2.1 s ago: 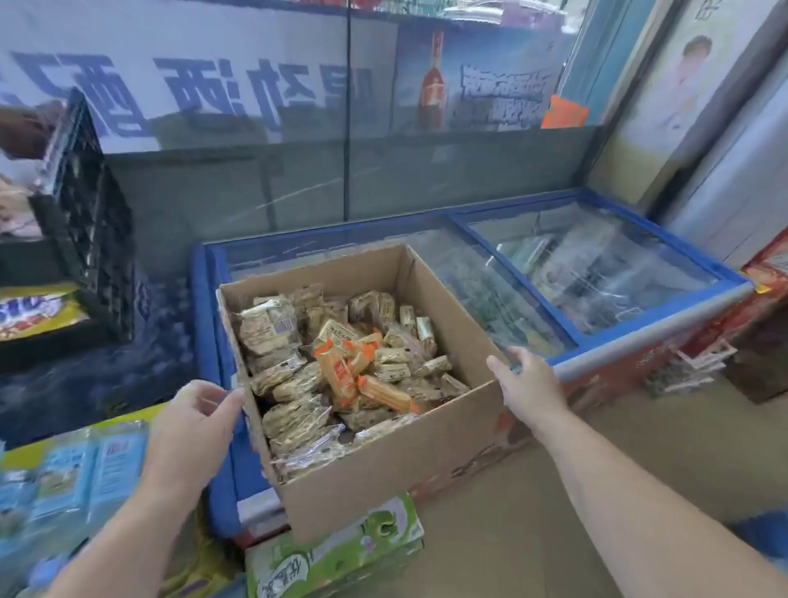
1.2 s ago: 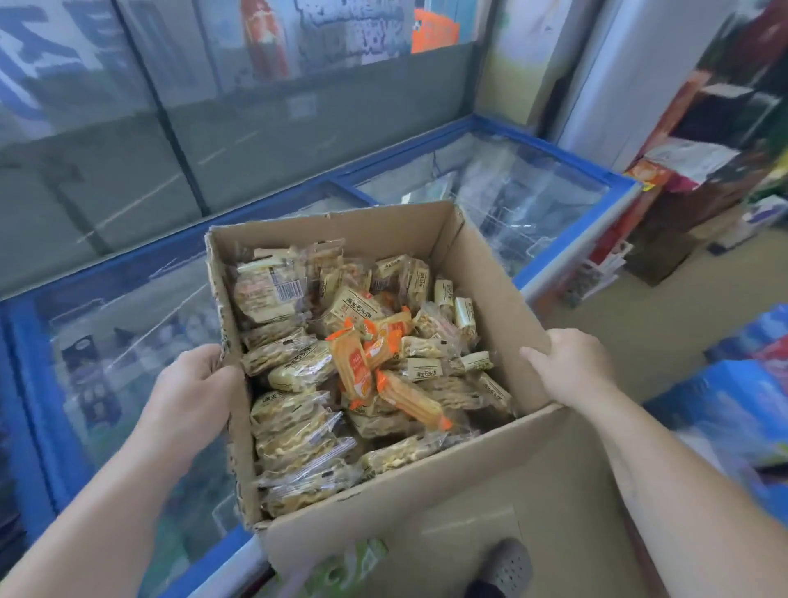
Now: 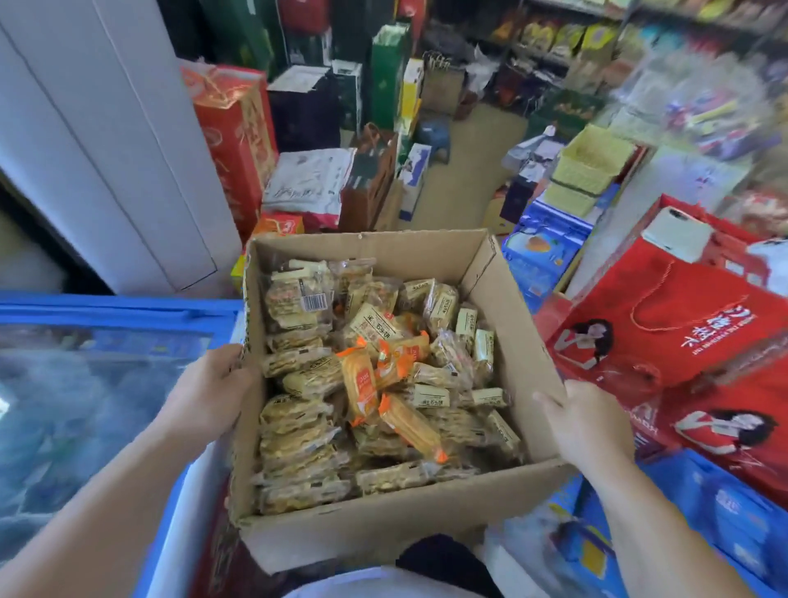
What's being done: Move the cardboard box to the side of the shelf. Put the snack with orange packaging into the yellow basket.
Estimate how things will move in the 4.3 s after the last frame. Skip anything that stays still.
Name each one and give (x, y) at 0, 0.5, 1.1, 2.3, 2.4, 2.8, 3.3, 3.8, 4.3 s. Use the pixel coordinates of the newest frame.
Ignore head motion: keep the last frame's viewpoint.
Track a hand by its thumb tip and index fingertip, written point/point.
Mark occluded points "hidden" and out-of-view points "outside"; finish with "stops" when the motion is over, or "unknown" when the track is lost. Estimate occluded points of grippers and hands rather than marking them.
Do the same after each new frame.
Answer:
open cardboard box of snacks: (392, 388) (422, 207) (450, 129) (554, 96) (560, 99) (573, 120) (593, 131) (594, 147) (601, 131)
bunch of orange snack packs: (382, 404) (424, 206) (448, 119) (550, 77) (557, 77) (573, 94) (593, 101) (602, 98) (591, 114)
bunch of orange snack packs: (400, 358) (439, 174) (462, 95) (567, 65) (574, 66) (591, 85) (610, 96) (621, 88) (621, 88)
left hand: (247, 375)/(242, 387) (353, 172)/(356, 176) (400, 92)/(397, 97) (540, 55)/(539, 55) (551, 58)/(550, 59) (580, 79)/(576, 74) (614, 91)/(613, 96) (624, 92)/(634, 86) (582, 110)/(611, 119)
right hand: (540, 394)/(568, 417) (518, 219)/(531, 228) (519, 136)/(525, 141) (581, 105)/(578, 110) (582, 108)/(577, 106) (579, 123)/(571, 123) (585, 118)/(583, 121) (584, 117)/(584, 128) (604, 96)/(617, 107)

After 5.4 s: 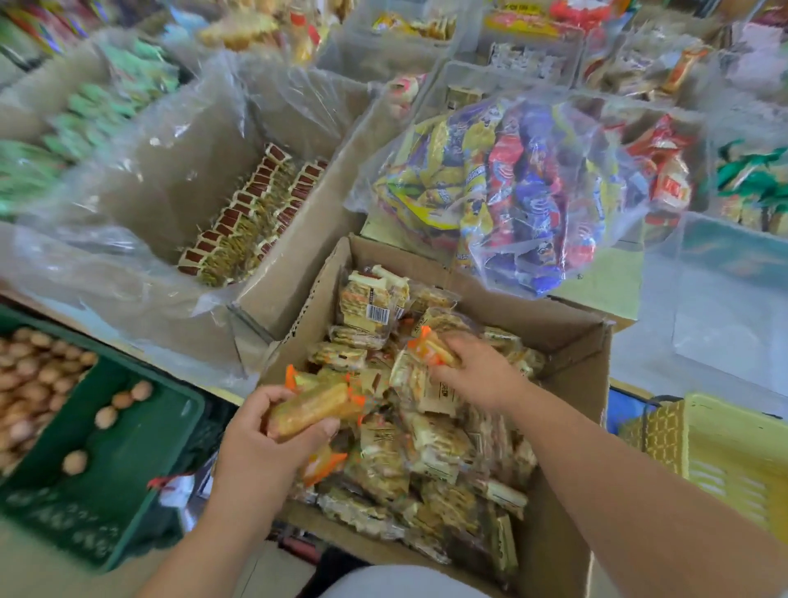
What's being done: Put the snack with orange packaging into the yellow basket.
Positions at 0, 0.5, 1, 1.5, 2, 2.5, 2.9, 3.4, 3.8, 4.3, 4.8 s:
bunch of orange snack packs: (315, 417) (321, 453) (332, 406) (295, 381) (290, 376) (295, 377) (290, 378) (288, 382) (289, 383) (288, 384) (287, 377)
bunch of orange snack packs: (432, 349) (461, 414) (456, 391) (424, 353) (407, 349) (408, 352) (402, 352) (406, 350) (405, 347) (407, 355) (413, 347)
left hand: (334, 427)/(303, 403) (349, 470)/(318, 445) (353, 423)/(324, 392) (317, 398)/(284, 373) (310, 392)/(275, 368) (302, 393)/(280, 364) (300, 396)/(279, 367) (296, 398)/(276, 370) (297, 404)/(275, 371) (297, 405)/(276, 371) (299, 398)/(274, 373)
right hand: (429, 369)/(438, 367) (464, 437)/(460, 423) (448, 414)/(457, 410) (418, 364)/(437, 336) (398, 375)/(414, 355) (391, 377)/(411, 346) (389, 374)/(412, 332) (396, 373)/(414, 328) (383, 371)/(407, 336) (390, 382)/(414, 330) (411, 377)/(421, 320)

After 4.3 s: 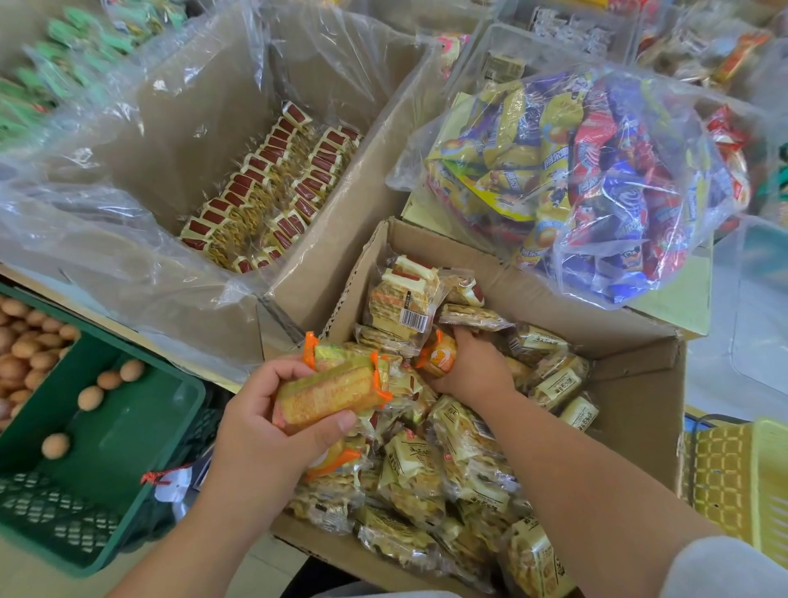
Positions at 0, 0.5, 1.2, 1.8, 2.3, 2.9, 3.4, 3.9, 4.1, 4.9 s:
bunch of orange snack packs: (331, 395) (330, 387) (537, 425) outside (758, 526) outside stops
bunch of orange snack packs: (437, 353) (449, 346) outside (756, 509) outside outside outside stops
bunch of four orange snack packs: hidden hidden hidden (477, 368) (477, 368) (477, 368) (477, 368) (477, 368) (477, 368) (445, 362)
left hand: (353, 429)/(320, 382) (357, 422)/(318, 383) (596, 467)/(537, 413) outside outside/(778, 510) outside (511, 426)/(468, 365) (527, 452)/(475, 371) (518, 470)/(481, 414) (471, 531)/(476, 450)
right hand: (421, 383)/(448, 327) (449, 382)/(463, 319) (753, 488)/outside outside outside outside (586, 423)/(568, 393) (528, 432)/(531, 428) (530, 412)/(536, 419) (416, 374)/(450, 357)

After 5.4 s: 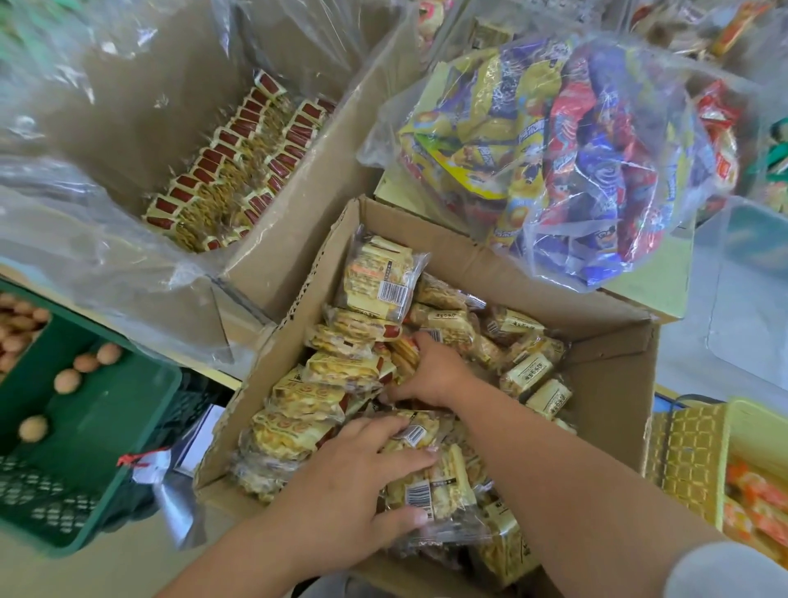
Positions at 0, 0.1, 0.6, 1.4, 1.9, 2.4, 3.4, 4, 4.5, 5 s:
bunch of four orange snack packs: (404, 355) (404, 356) (404, 356) (482, 353) (624, 390) (631, 388) (638, 389) outside outside (730, 503)
pair of orange snack packs: hidden hidden hidden hidden hidden (456, 331) (485, 354) (553, 358) (783, 513) outside
left hand: (428, 510)/(444, 439) (428, 509)/(441, 438) (427, 505)/(437, 439) (437, 504)/(447, 436) (466, 358)/(452, 339) (461, 353)/(448, 313) (481, 365)/(475, 344) (568, 367)/(549, 341) outside outside
right hand: (377, 400)/(412, 335) (377, 401)/(413, 336) (379, 400)/(412, 353) (477, 385)/(494, 356) (602, 425)/(622, 390) (613, 411)/(627, 382) (619, 404)/(629, 380) outside outside (777, 551)/(766, 490)

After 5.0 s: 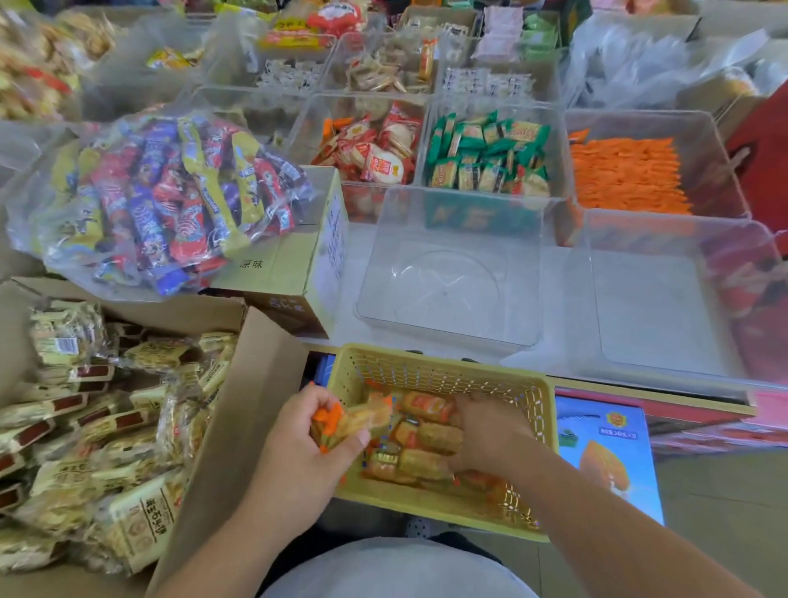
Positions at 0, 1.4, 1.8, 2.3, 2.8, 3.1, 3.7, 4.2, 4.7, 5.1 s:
bunch of four orange snack packs: (431, 438) (403, 440) stops
bunch of orange snack packs: hidden hidden hidden hidden (38, 470) (38, 470) (141, 458) (151, 467) (127, 450) (37, 416)
beige cracker packet: (142, 522) (142, 522) (142, 522) (142, 522) (142, 522) (142, 522) (131, 529) (150, 521) (120, 524) (129, 513)
bunch of beige cracker packets: hidden (151, 441) (151, 441) (147, 433) (116, 340) (124, 352) (122, 367) stops
left hand: (362, 433)/(341, 415) outside outside outside outside (102, 469)/(125, 433) (161, 473)/(195, 426) (162, 469)/(181, 448) (147, 476)/(173, 441) (91, 441)/(90, 414)
right hand: (445, 466)/(456, 415) (159, 460)/(183, 427) (79, 469)/(136, 391) (134, 470)/(167, 416) (104, 366)/(119, 325) (136, 376)/(171, 340) (122, 490)/(169, 454) (175, 452)/(176, 470) (46, 551)/(167, 457) (63, 550)/(164, 454)

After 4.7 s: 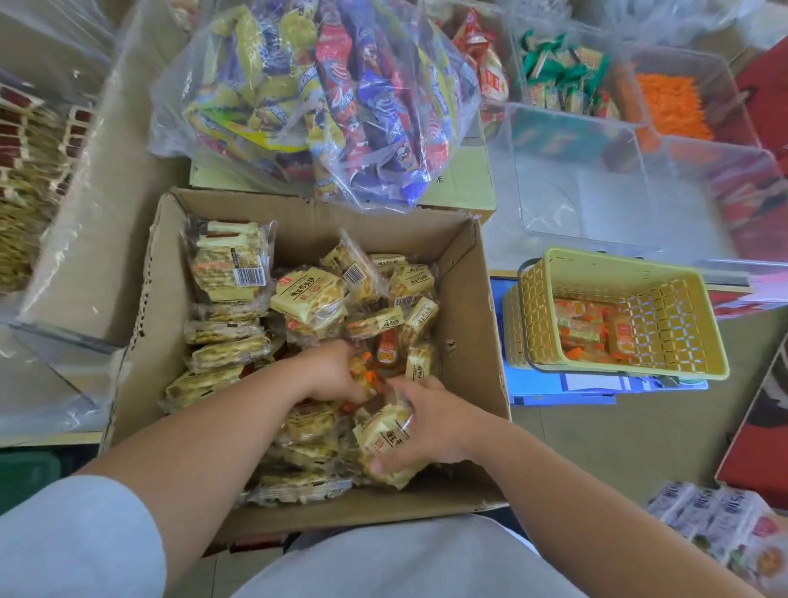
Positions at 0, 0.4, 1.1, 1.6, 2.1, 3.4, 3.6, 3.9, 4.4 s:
bunch of orange snack packs: (362, 376) (345, 339) (239, 352) (293, 337) (306, 339) (295, 364) (363, 393) (383, 420) (374, 432)
bunch of orange snack packs: (388, 349) (388, 349) (388, 349) (388, 349) (390, 379) (411, 366) (444, 382) (529, 400) (555, 410)
beige cracker packet: (389, 441) (368, 436) (321, 232) (314, 271) (313, 280) stops
left hand: (366, 402)/(355, 371) (352, 368)/(330, 344) (277, 370)/(255, 344) (319, 360)/(298, 339) (321, 356)/(298, 314) (323, 374)/(306, 336) (376, 407)/(367, 382) (398, 417)/(376, 396) (384, 444)/(363, 443)
right hand: (371, 469)/(386, 380) (354, 473)/(371, 380) (308, 269)/(323, 212) (318, 301)/(348, 215) (391, 381)/(389, 330) (394, 377)/(401, 340) (427, 393)/(427, 340) (497, 414)/(490, 352) (500, 414)/(504, 358)

